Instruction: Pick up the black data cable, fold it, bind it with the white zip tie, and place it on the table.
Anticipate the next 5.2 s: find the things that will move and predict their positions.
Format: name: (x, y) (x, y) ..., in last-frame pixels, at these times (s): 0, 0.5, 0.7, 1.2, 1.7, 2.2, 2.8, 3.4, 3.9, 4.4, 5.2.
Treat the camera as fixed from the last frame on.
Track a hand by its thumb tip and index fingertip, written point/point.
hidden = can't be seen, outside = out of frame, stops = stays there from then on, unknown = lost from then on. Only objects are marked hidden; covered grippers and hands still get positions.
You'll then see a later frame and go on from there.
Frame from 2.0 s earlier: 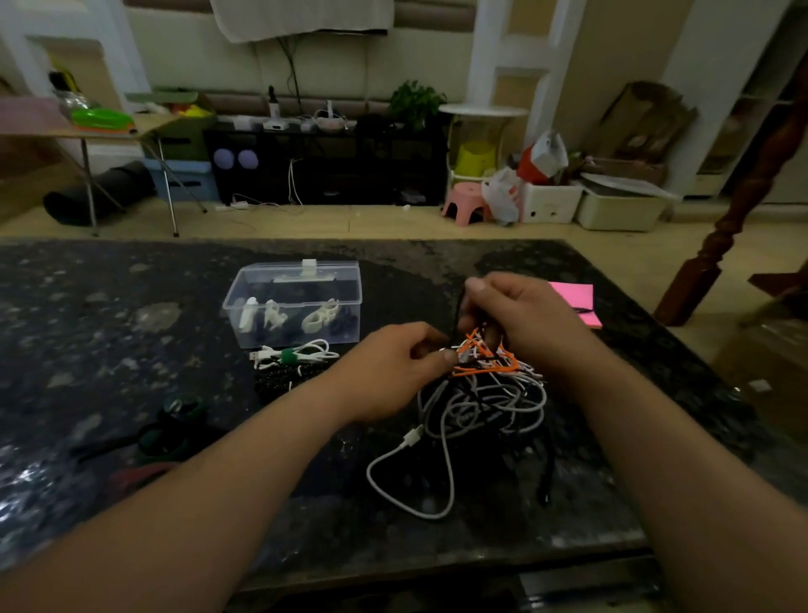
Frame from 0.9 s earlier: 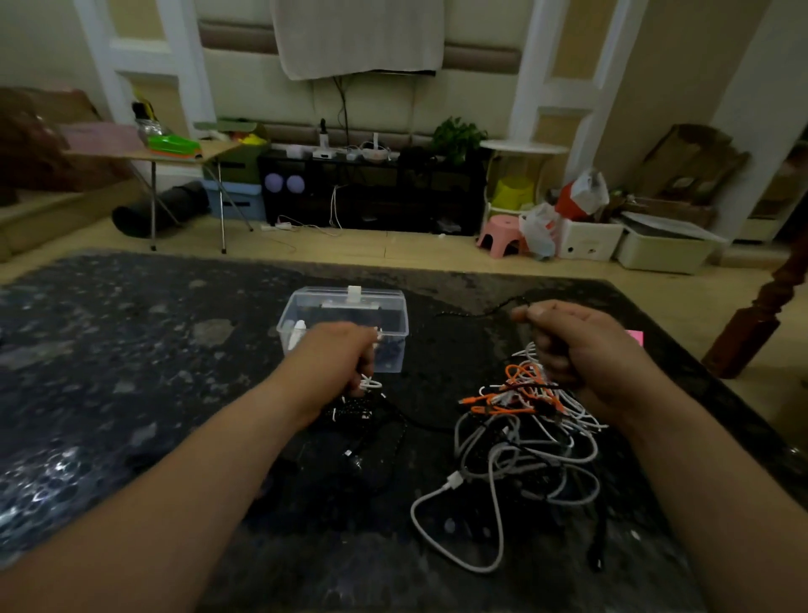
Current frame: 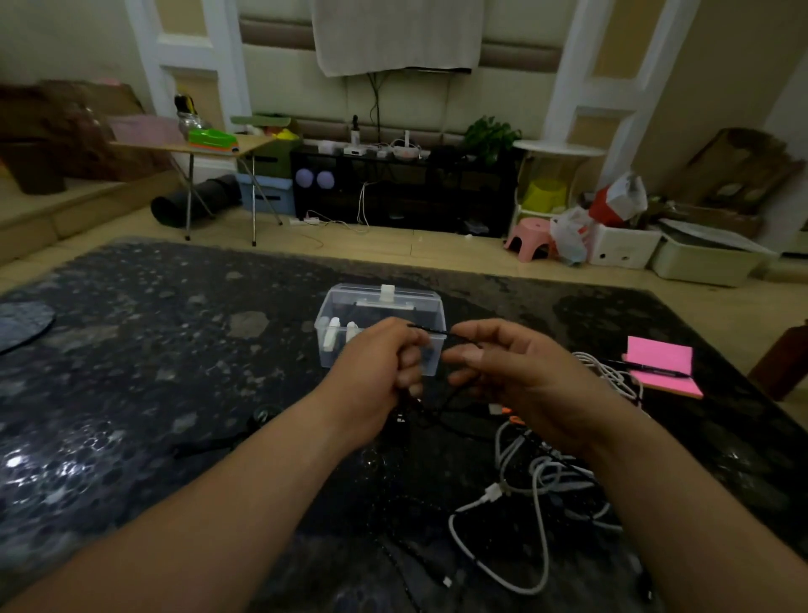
black braided data cable: (429, 334) (406, 349) (402, 348) (435, 353) (389, 353) (424, 365) (421, 372) (406, 359) (393, 340) (367, 353) (392, 361)
left hand: (416, 338)/(425, 342) (365, 316)/(359, 327) (390, 323)/(389, 337) (429, 351)/(426, 372) (381, 301)/(395, 311) (431, 365)/(430, 381) (421, 376)/(408, 389) (423, 366)/(430, 370) (414, 338)/(426, 339) (370, 302)/(373, 322) (418, 359)/(408, 393)
right hand: (466, 357)/(454, 335) (419, 397)/(410, 382) (421, 364)/(413, 346) (456, 338)/(445, 349) (391, 378)/(400, 375) (410, 396)/(412, 408) (457, 370)/(453, 369) (458, 347)/(448, 350) (405, 381)/(394, 370) (368, 421)/(367, 427) (435, 406)/(437, 384)

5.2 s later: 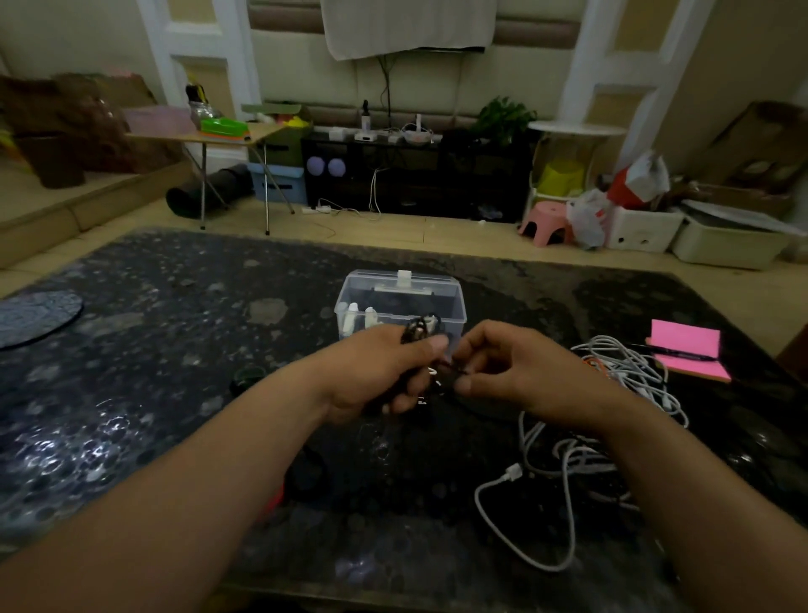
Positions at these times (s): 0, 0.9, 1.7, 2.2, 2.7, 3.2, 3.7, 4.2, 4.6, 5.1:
black braided data cable: (415, 344) (403, 339) (414, 329) (411, 342) (401, 375) (330, 352) (212, 280) (222, 277) (337, 337) (396, 344)
white zip tie: hidden hidden hidden hidden hidden hidden hidden hidden (356, 359) (408, 369)
left hand: (441, 341)/(433, 375) (437, 306)/(442, 324) (448, 315)/(452, 353) (434, 341)/(447, 362) (413, 396)/(424, 387) (324, 360)/(309, 386) (225, 289)/(227, 316) (233, 285)/(236, 317) (350, 358)/(338, 378) (407, 369)/(401, 380)
right hand: (459, 388)/(460, 366) (421, 381)/(409, 399) (404, 407)/(390, 394) (449, 352)/(449, 347) (395, 352)/(403, 366) (341, 341)/(336, 353) (277, 391)/(261, 392) (268, 384)/(275, 384) (354, 364)/(342, 384) (413, 370)/(395, 378)

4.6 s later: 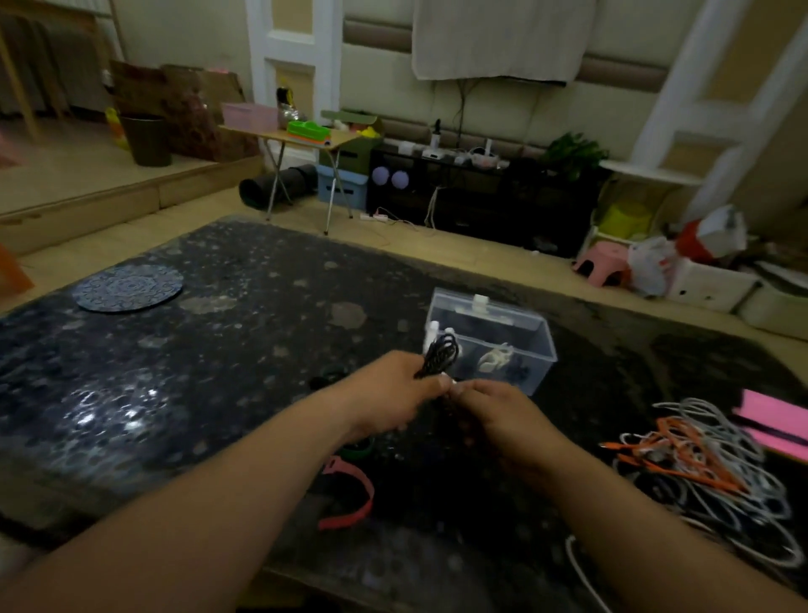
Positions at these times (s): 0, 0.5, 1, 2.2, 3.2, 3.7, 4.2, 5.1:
black braided data cable: (438, 358) (510, 375) (527, 385) (534, 445) (501, 420) (481, 426) (489, 433) (505, 447)
white zip tie: (452, 382) (516, 402) (539, 413) (517, 445) (495, 415) (476, 436) (484, 439) (501, 444)
left hand: (448, 380)/(434, 398) (504, 401)/(500, 412) (519, 406)/(499, 417) (512, 450)/(503, 426) (483, 412)/(479, 397) (461, 405)/(458, 402) (546, 411)/(551, 411) (666, 463)/(649, 396)
right hand: (449, 386)/(434, 404) (509, 403)/(492, 409) (538, 400)/(532, 402) (506, 450)/(503, 439) (506, 411)/(510, 406) (488, 411)/(479, 410) (591, 401)/(583, 407) (751, 380)/(727, 384)

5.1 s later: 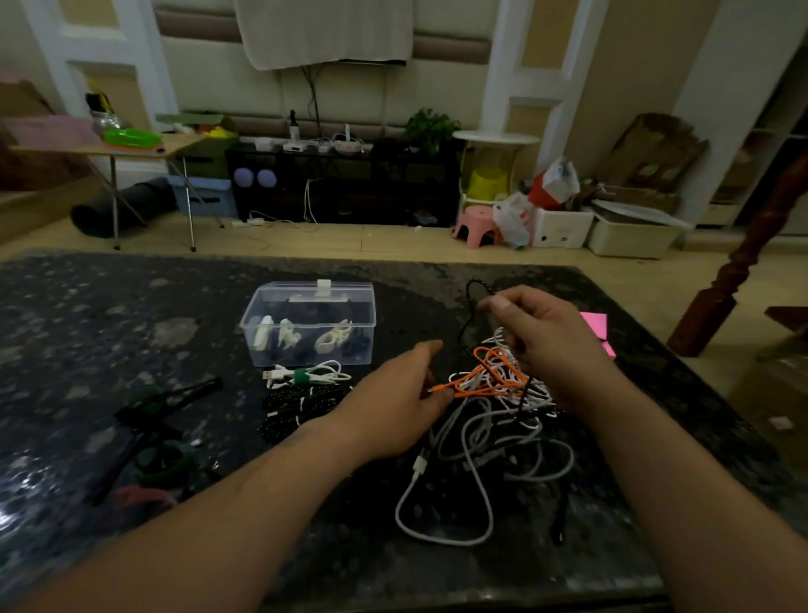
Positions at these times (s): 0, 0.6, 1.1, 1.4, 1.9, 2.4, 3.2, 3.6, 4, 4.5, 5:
black braided data cable: (477, 303) (480, 298) (408, 303) (410, 329) (415, 319) (388, 335) (377, 296) (395, 319) (413, 294) (406, 334) (367, 329)
left hand: (454, 391)/(442, 337) (491, 391)/(492, 374) (423, 313)/(435, 322) (377, 305)/(392, 312) (372, 313)/(382, 325) (369, 311)/(377, 330) (394, 312)/(416, 307) (363, 324)/(384, 333) (338, 325)/(358, 338) (376, 346)/(365, 320) (377, 338)/(401, 341)
right hand: (495, 301)/(480, 310) (471, 298)/(462, 300) (451, 322)/(431, 353) (457, 346)/(457, 371) (514, 286)/(504, 271) (466, 316)/(459, 305) (402, 286)/(403, 332) (422, 298)/(402, 338) (476, 277)/(480, 302) (452, 286)/(422, 307) (384, 316)/(364, 332)

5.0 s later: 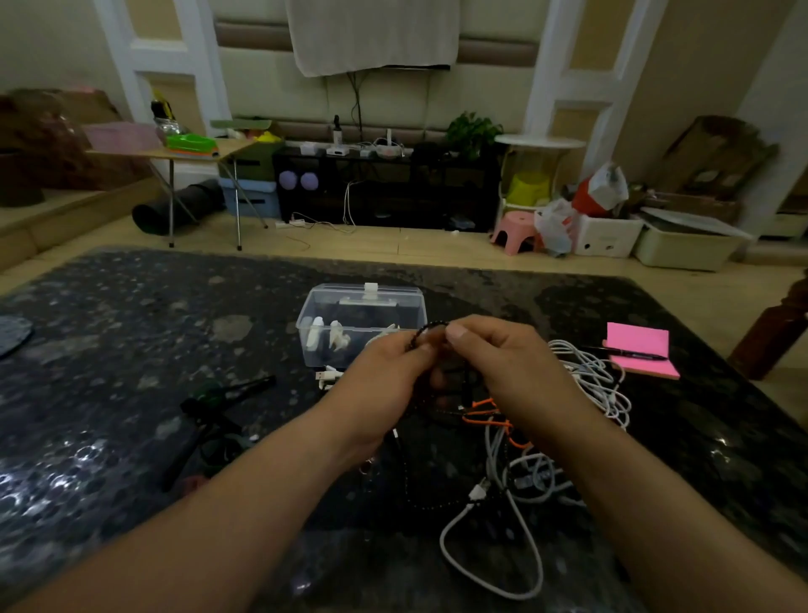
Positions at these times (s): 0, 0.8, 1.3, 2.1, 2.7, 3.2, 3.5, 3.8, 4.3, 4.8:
black braided data cable: (432, 336) (377, 345) (354, 325) (377, 324) (375, 320) (355, 316) (324, 292) (319, 287) (336, 256) (377, 190)
orange cable: (492, 418) (492, 418) (492, 418) (492, 418) (492, 418) (492, 418) (443, 364) (433, 383) (495, 402) (495, 402)
left hand: (441, 346)/(467, 351) (428, 335)/(385, 371) (402, 313)/(364, 345) (401, 311)/(394, 334) (403, 306)/(385, 341) (368, 289)/(391, 318) (347, 266)/(363, 296) (344, 264)/(354, 297) (359, 235)/(370, 269) (408, 157)/(421, 190)
right hand: (450, 325)/(428, 339) (414, 401)/(404, 355) (389, 353)/(386, 377) (431, 353)/(432, 363) (447, 335)/(439, 343) (440, 352)/(427, 347) (431, 396)/(429, 356) (422, 392)/(427, 382) (586, 377)/(572, 356) (454, 332)/(457, 362)

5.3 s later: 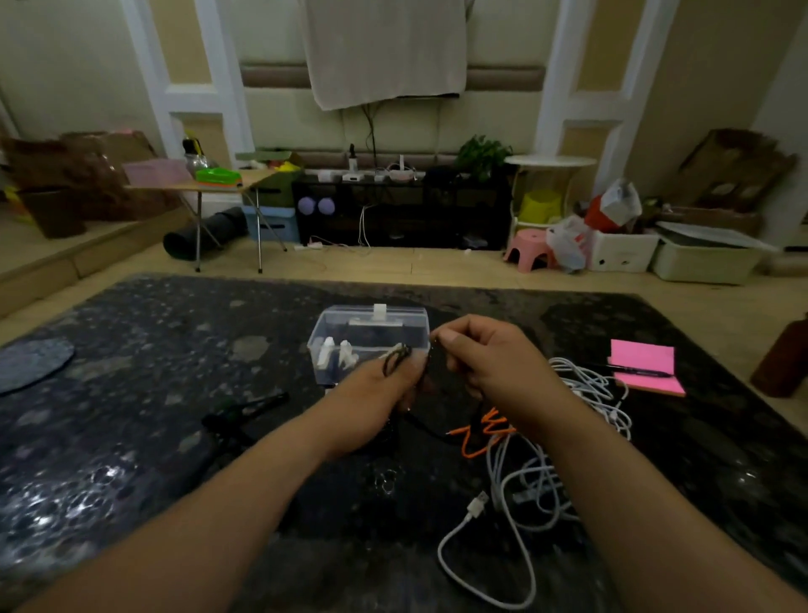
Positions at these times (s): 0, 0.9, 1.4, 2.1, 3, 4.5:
black braided data cable: (400, 359) (348, 343) (357, 396) (263, 367) (223, 343) (354, 385)
left hand: (419, 352)/(423, 396) (363, 317)/(372, 333) (384, 404)/(390, 415) (275, 382)/(279, 383) (236, 354)/(224, 376) (367, 391)/(366, 395)
right hand: (445, 333)/(434, 346) (373, 410)/(367, 416) (377, 406)/(359, 411) (270, 343)/(275, 353) (264, 445)/(273, 447) (371, 389)/(363, 409)

